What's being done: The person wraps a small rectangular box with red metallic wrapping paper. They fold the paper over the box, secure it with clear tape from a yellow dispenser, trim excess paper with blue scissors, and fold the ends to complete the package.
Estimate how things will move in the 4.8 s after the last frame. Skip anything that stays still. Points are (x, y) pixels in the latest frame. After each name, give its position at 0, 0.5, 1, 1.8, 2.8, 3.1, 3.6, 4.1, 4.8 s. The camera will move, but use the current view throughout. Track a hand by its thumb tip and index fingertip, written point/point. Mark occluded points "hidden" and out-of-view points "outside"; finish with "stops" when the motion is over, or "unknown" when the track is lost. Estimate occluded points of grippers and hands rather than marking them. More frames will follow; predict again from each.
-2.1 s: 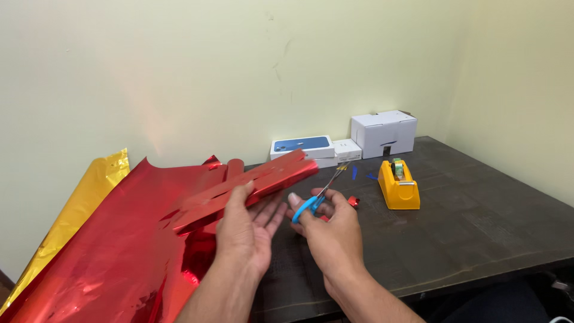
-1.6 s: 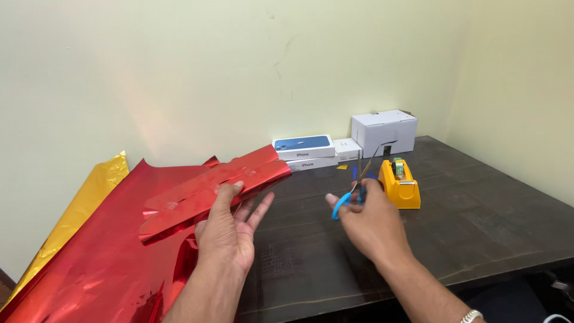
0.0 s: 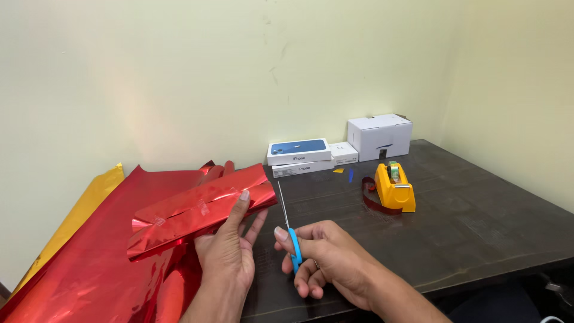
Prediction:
box wrapped in red metallic paper: (203, 212) (200, 213) (204, 211) (203, 211) (210, 207) (210, 208) (212, 208) (214, 206) (216, 205)
left hand: (246, 192)/(213, 174) (240, 190)/(215, 175) (246, 192)/(214, 172) (246, 191)/(213, 172) (252, 193)/(215, 172) (252, 192)/(217, 172) (249, 191)/(217, 175) (257, 194)/(217, 172) (259, 195)/(216, 171)
right hand: (280, 230)/(281, 254) (277, 233)/(281, 259) (270, 241)/(290, 271) (271, 245)/(278, 260) (275, 237)/(288, 263) (276, 236)/(284, 259) (279, 231)/(282, 255) (280, 229)/(283, 254) (277, 234)/(282, 252)

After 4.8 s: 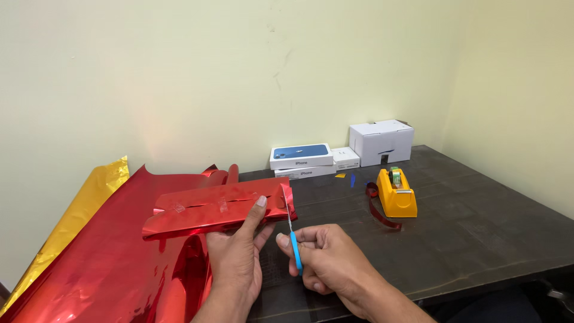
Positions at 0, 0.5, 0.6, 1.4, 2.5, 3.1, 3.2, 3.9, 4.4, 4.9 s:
box wrapped in red metallic paper: (219, 208) (224, 204) (225, 204) (229, 203) (224, 203) (226, 201) stops
blue-handled scissors: (291, 231) (296, 225) (295, 226) (298, 223) (298, 224) (300, 222) stops
left hand: (262, 198)/(219, 174) (270, 200)/(228, 170) (270, 200)/(226, 171) (278, 202)/(234, 170) (274, 202)/(234, 172) (277, 205)/(235, 171) stops
right hand: (279, 237)/(284, 256) (282, 229)/(292, 257) (283, 230)/(289, 255) (286, 226)/(286, 247) (287, 225)/(289, 249) (288, 219)/(295, 251) (290, 220)/(294, 250) (288, 220)/(294, 249) (289, 221)/(292, 247) (290, 219)/(299, 252)

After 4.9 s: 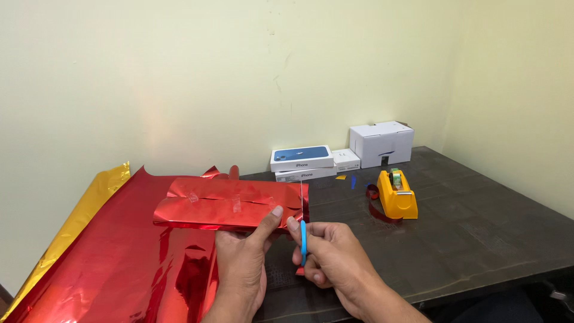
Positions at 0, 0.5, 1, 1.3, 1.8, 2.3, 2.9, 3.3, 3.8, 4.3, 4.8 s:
box wrapped in red metallic paper: (231, 204) (233, 204) (234, 205) (234, 203) (235, 203) (234, 203) (231, 203) (234, 204) (239, 203) (252, 202) (253, 205)
blue-handled scissors: (302, 222) (305, 221) (305, 221) (306, 220) (306, 221) (306, 221) (305, 222) (324, 214) (334, 213) (331, 216) (366, 210)
left hand: (280, 210)/(233, 172) (280, 214)/(235, 176) (281, 209)/(233, 177) (279, 215)/(234, 179) (281, 214)/(237, 179) (280, 212)/(246, 181) (280, 210)/(235, 173) (278, 207)/(234, 175) (237, 202)/(249, 196) (239, 199)/(258, 201) (245, 202)/(261, 204)
right hand: (291, 221)/(299, 254) (292, 221)/(294, 247) (293, 220)/(295, 247) (294, 220)/(291, 244) (294, 221)/(291, 241) (294, 221)/(291, 240) (292, 226)/(291, 234) (305, 217)/(315, 221) (321, 214)/(320, 216) (319, 221)/(323, 222) (364, 221)/(376, 212)

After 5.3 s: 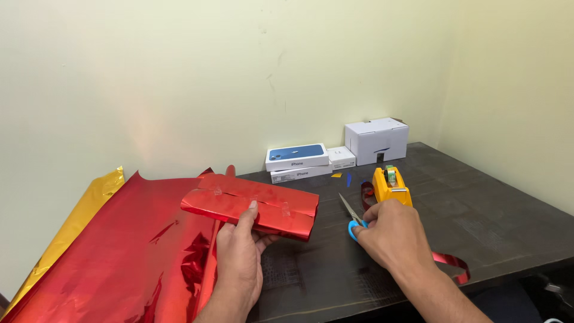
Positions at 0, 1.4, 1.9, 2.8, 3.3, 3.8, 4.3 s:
box wrapped in red metallic paper: (252, 205) (274, 201) (285, 232) (270, 218) (263, 202) (254, 191) (278, 164)
blue-handled scissors: (357, 221) hidden hidden hidden (379, 225) stops
left hand: (250, 204)/(264, 205) (292, 200)/(301, 218) (280, 186)/(267, 192) (251, 220)/(249, 231) (252, 211)/(259, 214) (270, 212)/(276, 210) (276, 188)/(274, 216)
right hand: (356, 229)/(368, 220) (328, 190)/(325, 196) (331, 186)/(328, 193) (306, 209)/(305, 214) (305, 200)/(304, 204) (304, 209)/(305, 198) (334, 169)/(332, 167)

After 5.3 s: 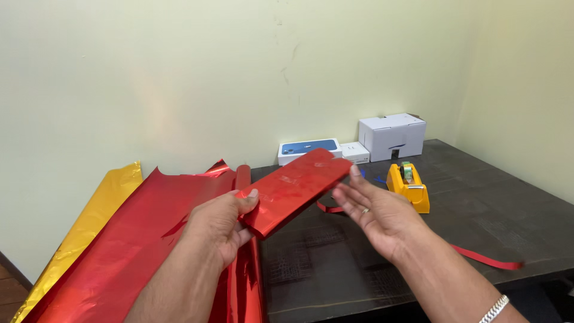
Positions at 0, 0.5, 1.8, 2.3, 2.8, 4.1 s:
box wrapped in red metallic paper: (294, 189) (281, 194) (301, 205) (303, 205) (309, 204) (310, 202)
left hand: (252, 194)/(246, 192) (271, 207)/(269, 204) (333, 221)/(332, 213) (330, 224)/(332, 216) (319, 225)/(333, 228) (304, 236)/(332, 234)
right hand: (352, 171)/(345, 178) (302, 216)/(307, 203) (345, 226)/(353, 218) (340, 227)/(356, 234) (341, 235)/(358, 242) (349, 223)/(333, 221)

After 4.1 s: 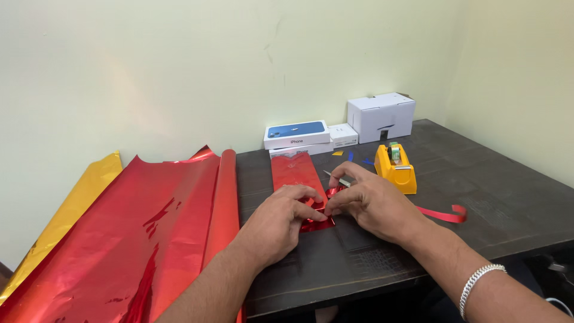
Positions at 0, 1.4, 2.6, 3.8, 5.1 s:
left hand: (294, 223)/(322, 220) (328, 230)/(312, 217) (322, 221)/(317, 208) (311, 223)/(317, 221) (305, 224)/(317, 220)
right hand: (339, 209)/(323, 207) (326, 213)/(328, 212) (327, 212)/(332, 212) (339, 209)/(331, 206) (332, 211)/(328, 203)

